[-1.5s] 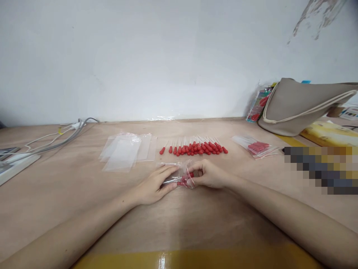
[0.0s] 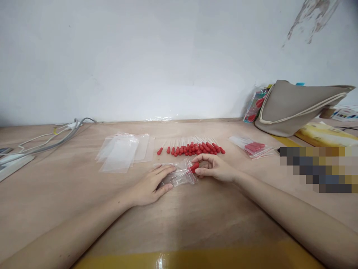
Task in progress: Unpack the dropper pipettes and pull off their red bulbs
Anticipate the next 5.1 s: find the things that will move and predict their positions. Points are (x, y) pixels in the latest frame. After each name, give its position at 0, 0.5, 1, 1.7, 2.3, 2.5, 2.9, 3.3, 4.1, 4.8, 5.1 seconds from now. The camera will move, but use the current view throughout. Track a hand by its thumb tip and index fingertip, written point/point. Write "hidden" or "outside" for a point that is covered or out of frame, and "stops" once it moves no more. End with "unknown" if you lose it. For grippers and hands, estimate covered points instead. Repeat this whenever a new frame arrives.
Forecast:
clear zip bag: (179, 174) (178, 173) (179, 173) (178, 174) (178, 178) (179, 179) (160, 184) (124, 153) stops
clear zip bag: (249, 146) (249, 146) (249, 146) (249, 146) (249, 146) (249, 146) (240, 141) (241, 145) (177, 177) (177, 185) (175, 185)
bunch of red-bulb pipettes: (191, 170) (194, 171) (209, 133) (171, 148) hidden hidden hidden hidden hidden hidden hidden
left hand: (172, 186)/(178, 169) (172, 185)/(178, 170) (171, 185)/(178, 170) (171, 187)/(178, 171) (173, 188)/(181, 169) (172, 185)/(178, 169) (161, 175)/(155, 172) (124, 148)/(118, 142) (172, 188)/(183, 171) (190, 176)/(199, 171) (189, 170)/(196, 170)
right hand: (197, 173)/(195, 164) (196, 163)/(199, 164) (209, 132)/(211, 129) (170, 148)/(169, 143) (190, 188)/(181, 178) (192, 182)/(186, 174) (240, 144)/(243, 141) (247, 138)/(247, 141) (184, 190)/(178, 186) (194, 173)/(194, 177) (193, 172)/(193, 176)

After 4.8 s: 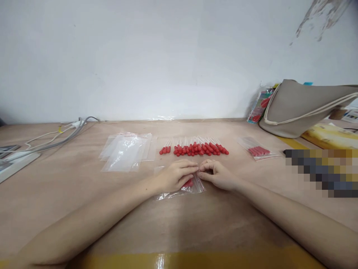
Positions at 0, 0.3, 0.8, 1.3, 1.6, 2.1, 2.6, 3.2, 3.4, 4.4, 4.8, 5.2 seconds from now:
clear zip bag: (180, 185) (178, 186) (176, 186) (174, 186) (175, 178) (180, 176) (180, 175) (180, 177) (180, 177) (181, 176) stops
bunch of red-bulb pipettes: hidden hidden hidden hidden hidden (181, 170) (183, 170) (185, 174) (185, 174) (193, 168) (202, 164) (214, 131)
left hand: (193, 176)/(202, 172) (192, 170)/(199, 171) (190, 169)/(190, 171) (190, 171)/(190, 173) (185, 164)/(188, 167) (176, 182)/(181, 165) (176, 186)/(179, 169) (176, 184)/(180, 172) (176, 183)/(180, 173) stops
right hand: (197, 173)/(197, 177) (196, 172)/(195, 177) (199, 170)/(195, 171) (195, 171)/(197, 176) (198, 174)/(198, 177) (191, 168)/(187, 168) (188, 174)/(191, 169) (192, 188)/(189, 174) (191, 184)/(188, 176) (200, 172)/(195, 166) (211, 162)/(207, 159) (221, 130)/(220, 126)

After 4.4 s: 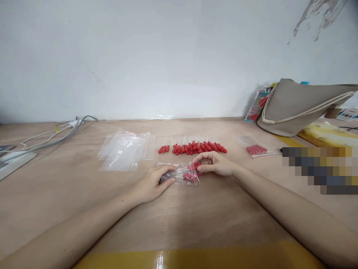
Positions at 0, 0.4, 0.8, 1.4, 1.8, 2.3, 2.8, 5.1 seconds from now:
clear zip bag: (180, 174) (180, 174) (181, 173) (180, 173) (180, 173) (181, 173) (181, 172) (154, 167)
clear zip bag: (254, 147) (254, 147) (254, 147) (254, 147) (254, 147) (254, 147) hidden (243, 134)
bunch of red-bulb pipettes: (192, 167) (200, 162) (212, 130) (178, 146) hidden hidden hidden hidden
bunch of red-bulb pipettes: (185, 177) (185, 177) (185, 177) (185, 177) (187, 175) (194, 171) (214, 146) hidden
left hand: (174, 179)/(177, 171) (174, 179)/(177, 170) (174, 179)/(178, 171) (174, 179)/(178, 171) (174, 180)/(179, 171) (175, 181)/(178, 168) (175, 183)/(179, 171) (153, 152)/(148, 151)
right hand: (199, 170)/(194, 164) (209, 161)/(206, 157) (219, 128)/(219, 125) (180, 147)/(176, 145) (198, 171)/(198, 168) (195, 174)/(191, 172) (219, 141)/(216, 141) (257, 128)/(256, 123)

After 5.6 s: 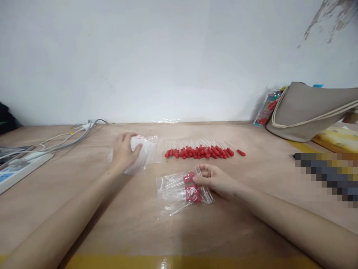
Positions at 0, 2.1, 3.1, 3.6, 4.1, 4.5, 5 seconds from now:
clear zip bag: (182, 191) (181, 192) (185, 182) stops
bunch of red-bulb pipettes: (187, 180) hidden (186, 176) (187, 179) (200, 170) (220, 128) (178, 146)
bunch of red-bulb pipettes: (190, 196) (184, 194) (187, 189) (188, 186) stops
left hand: (144, 147)/(140, 139) (193, 181)/(191, 186) (182, 190)/(186, 171) (183, 187)/(188, 176) (182, 187)/(186, 174) (182, 187)/(186, 175) (175, 177)/(181, 170)
right hand: (193, 178)/(195, 170) (201, 181)/(202, 186) (190, 184)/(191, 177) (190, 178)/(190, 181) (200, 173)/(201, 166) (222, 129)/(223, 124) (177, 148)/(174, 144)

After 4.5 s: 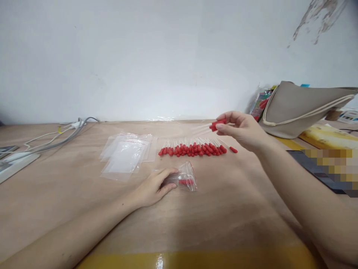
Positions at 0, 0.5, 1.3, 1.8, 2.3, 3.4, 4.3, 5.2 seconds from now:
clear zip bag: (180, 177) (178, 180) (179, 181) (179, 189) (178, 186) (178, 182) (130, 154) (118, 165)
bunch of red-bulb pipettes: (213, 126) (172, 144) hidden hidden hidden hidden hidden hidden
bunch of red-bulb pipettes: (183, 182) (183, 182) (184, 182) (185, 185) (209, 157) hidden hidden hidden
left hand: (175, 185)/(179, 173) (168, 175)/(174, 168) (179, 174)/(183, 168) (177, 189)/(185, 176) (174, 187)/(179, 173) (175, 183)/(178, 169) (135, 144)/(130, 141) (151, 150)/(148, 151)
right hand: (214, 127)/(215, 123) (171, 146)/(168, 143) (194, 185)/(190, 179) (188, 190)/(190, 187) (216, 150)/(212, 147) (203, 169)/(195, 160) (193, 190)/(185, 178) (193, 190)/(185, 179)

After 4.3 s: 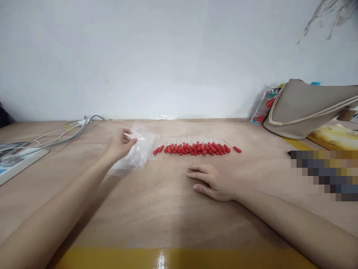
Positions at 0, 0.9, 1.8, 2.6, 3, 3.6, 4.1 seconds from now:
clear zip bag: (133, 151) (122, 162) stops
red pipette bulb: (156, 152) (156, 147) (181, 169) (182, 169) (182, 168) stops
clear glass pipette tube: (162, 143) (164, 140) (190, 169) stops
left hand: (138, 142)/(133, 139) (154, 148)/(151, 149) (176, 170)/(179, 168) (185, 171)/(186, 172) (184, 171)/(186, 171) (185, 171)/(186, 170) (180, 169)/(181, 172)
right hand: (196, 189)/(187, 176) (195, 188)/(187, 177) (192, 170)/(189, 167) (191, 171)/(190, 174) (194, 170)/(191, 171) (191, 171)/(190, 170) (196, 170)/(192, 169)

